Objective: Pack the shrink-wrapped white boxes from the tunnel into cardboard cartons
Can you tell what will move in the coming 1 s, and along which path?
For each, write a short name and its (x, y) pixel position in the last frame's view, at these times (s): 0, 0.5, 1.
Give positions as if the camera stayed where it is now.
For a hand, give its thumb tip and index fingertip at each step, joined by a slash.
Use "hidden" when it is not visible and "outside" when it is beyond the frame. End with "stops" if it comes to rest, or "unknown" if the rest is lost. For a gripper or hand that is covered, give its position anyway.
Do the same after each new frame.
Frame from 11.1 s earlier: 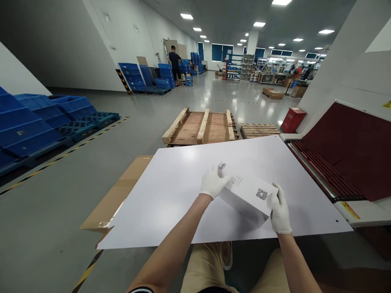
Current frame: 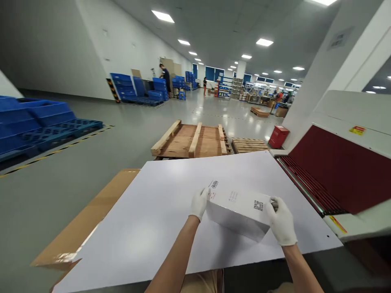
left hand: (208, 188)/(211, 191) (225, 197)/(214, 190) (227, 199)/(214, 189)

